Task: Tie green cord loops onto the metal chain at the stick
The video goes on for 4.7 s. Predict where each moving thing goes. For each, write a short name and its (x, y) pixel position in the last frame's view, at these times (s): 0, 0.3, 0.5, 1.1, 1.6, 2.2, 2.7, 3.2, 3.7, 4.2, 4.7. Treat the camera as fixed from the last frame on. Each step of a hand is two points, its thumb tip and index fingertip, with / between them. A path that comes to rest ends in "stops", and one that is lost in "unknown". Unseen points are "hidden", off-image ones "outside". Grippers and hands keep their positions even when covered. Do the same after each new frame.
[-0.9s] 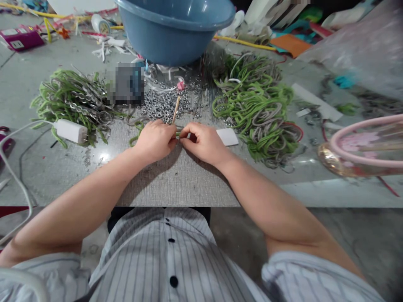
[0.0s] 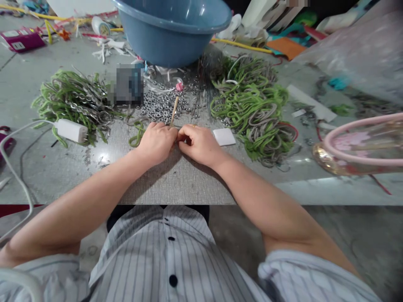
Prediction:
green cord: (137, 134) (178, 130) (179, 133) (179, 132) (178, 131) (176, 131) (175, 132) (176, 132) (177, 132) (177, 132) (178, 129)
left hand: (170, 141)/(170, 142) (175, 131)/(170, 137) (180, 129)/(174, 137) (182, 123)/(173, 136) (175, 137)/(178, 131) (169, 138)/(168, 141) (168, 137)/(166, 138) (170, 137)/(167, 138) (169, 138)/(169, 140) (169, 137)/(169, 139) (177, 125)/(173, 133)
right hand: (182, 144)/(181, 144) (179, 131)/(185, 129) (177, 129)/(183, 129) (186, 132)/(185, 136) (178, 138)/(184, 133) (177, 139)/(179, 141) (180, 137)/(179, 139) (178, 137)/(180, 140) (181, 138)/(180, 141) (181, 140)/(181, 143) (175, 130)/(183, 135)

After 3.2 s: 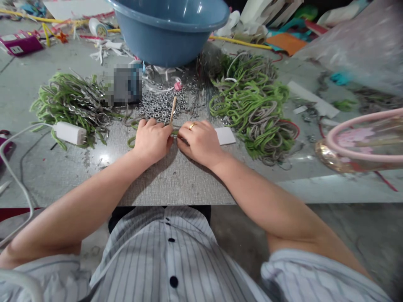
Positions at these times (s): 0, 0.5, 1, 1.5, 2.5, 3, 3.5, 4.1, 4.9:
green cord: (174, 132) (175, 132) (175, 132) (176, 129) (135, 126) (135, 127) (136, 129) (136, 128) (135, 136)
left hand: (169, 137)/(166, 138) (167, 138)/(168, 140) (168, 137)/(168, 140) (176, 125)/(172, 133) (185, 125)/(176, 143) (187, 128)/(177, 147) (187, 128)/(176, 146) (181, 119)/(179, 137) (183, 131)/(182, 135)
right hand: (177, 137)/(179, 140) (180, 138)/(179, 141) (179, 140)/(180, 143) (173, 131)/(182, 135) (182, 129)/(180, 139) (182, 131)/(176, 142) (182, 131)/(180, 140) (182, 125)/(182, 137) (187, 120)/(191, 133)

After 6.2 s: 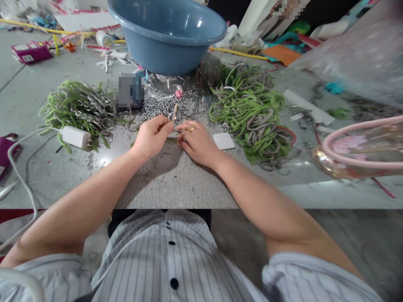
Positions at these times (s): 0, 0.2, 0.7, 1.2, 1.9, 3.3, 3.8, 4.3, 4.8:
green cord: (172, 138) (177, 136) (168, 124) (159, 127) (164, 127) (163, 123) (170, 136) (178, 146) (180, 150)
grey cord: (174, 133) (178, 132) (179, 140) (165, 143) (166, 141) (151, 134) (157, 141) (171, 141) (137, 129)
metal ring: hidden hidden hidden hidden hidden (137, 85) (161, 107) (183, 127) (183, 125)
left hand: (171, 125)/(166, 134) (175, 130)/(170, 138) (169, 115)/(166, 127) (144, 99)/(150, 109) (149, 102)/(159, 105) (141, 91)/(146, 102) (163, 108)/(159, 119) (181, 126)/(172, 135) (184, 130)/(176, 139)
right hand: (179, 140)/(177, 144) (182, 134)/(181, 138) (198, 119)/(196, 122) (182, 133)/(181, 138) (183, 155)/(182, 162) (179, 150)/(195, 164) (180, 156)/(188, 169) (180, 136)/(185, 136) (179, 136)/(180, 138)

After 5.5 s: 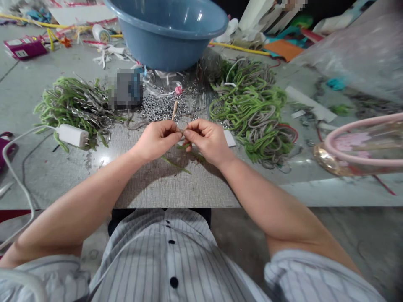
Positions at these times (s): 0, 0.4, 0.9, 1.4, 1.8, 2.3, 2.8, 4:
green cord: (178, 151) (181, 145) (180, 142) (180, 146) (180, 144) (179, 143) (179, 141) (174, 137)
grey cord: (133, 128) (133, 127) (133, 127) (189, 119) (189, 131) (197, 114) (198, 109) (207, 102)
metal ring: (183, 125) (183, 124) (178, 122) (180, 122) (179, 124) (175, 116) (169, 111) (167, 113)
left hand: (177, 135)/(173, 142) (179, 131)/(174, 137) (185, 128)/(176, 136) (185, 132)/(176, 138) (186, 136)/(178, 142) (180, 127)/(171, 131) (173, 121)/(165, 126) (169, 119)/(166, 125)
right hand: (178, 133)/(184, 135) (187, 125)/(187, 136) (177, 135)/(179, 140) (194, 118)/(192, 114) (180, 135)/(174, 139) (219, 105)/(216, 114) (221, 97)/(219, 110) (247, 93)/(236, 99)

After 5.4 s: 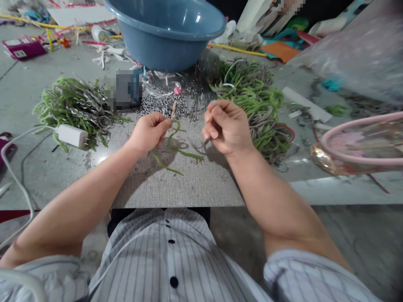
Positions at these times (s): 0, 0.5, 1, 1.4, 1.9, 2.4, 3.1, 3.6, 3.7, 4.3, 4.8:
green cord: (170, 141) (172, 146) (174, 146) (174, 143) (182, 126) (185, 124) (185, 127) (177, 118) (176, 116) (175, 114) (173, 114)
grey cord: (205, 141) (178, 144) (179, 143) (179, 143) (179, 142) (184, 137) (181, 138) (179, 130) (177, 130) (175, 140) (175, 142)
metal ring: hidden hidden hidden (172, 116) (175, 117) (178, 120) (177, 124) (169, 114) (167, 113) hidden hidden
left hand: (169, 122)/(164, 131) (173, 130)/(171, 140) (175, 134)/(170, 144) (172, 125)/(165, 137) (177, 125)/(171, 133) (178, 128)/(174, 134) (179, 134)/(173, 137) (172, 123)/(167, 129) (170, 121)/(166, 128) (167, 118)/(164, 125) (165, 116)/(163, 123)
right hand: (212, 108)/(208, 111) (178, 132)/(172, 127) (177, 138)/(166, 125) (181, 135)/(171, 126) (179, 133)/(173, 119) (184, 129)/(181, 117) (179, 135)/(178, 132) (184, 133)/(184, 134) (178, 141)/(181, 139) (180, 151)/(182, 151) (181, 153)/(185, 155)

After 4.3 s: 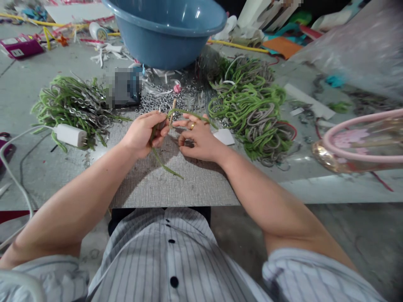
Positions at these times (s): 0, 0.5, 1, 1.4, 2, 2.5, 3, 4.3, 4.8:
green cord: (174, 112) (173, 113) (180, 122) (182, 127) (184, 129) (185, 129) (186, 134) (184, 137) (184, 137)
grey cord: (174, 139) (174, 141) (181, 132) (181, 139) (194, 139) (197, 135) (193, 139) hidden hidden
metal ring: hidden hidden (174, 119) (178, 122) (179, 124) (180, 125) (181, 132) stops
left hand: (166, 117)/(163, 123) (164, 114)/(162, 122) (176, 125)/(171, 131) (178, 131)/(174, 136) (178, 133)/(175, 139) (179, 133)/(175, 139) (179, 139)/(175, 146) (178, 136)/(172, 143) (179, 137)/(173, 143)
right hand: (180, 150)/(182, 150) (181, 152)/(184, 154) (179, 133)/(177, 122) (180, 135)/(182, 137) (184, 139)/(183, 141) (182, 133)/(182, 137) (175, 141)/(186, 146) (165, 150)/(181, 155) (170, 149)/(180, 154)

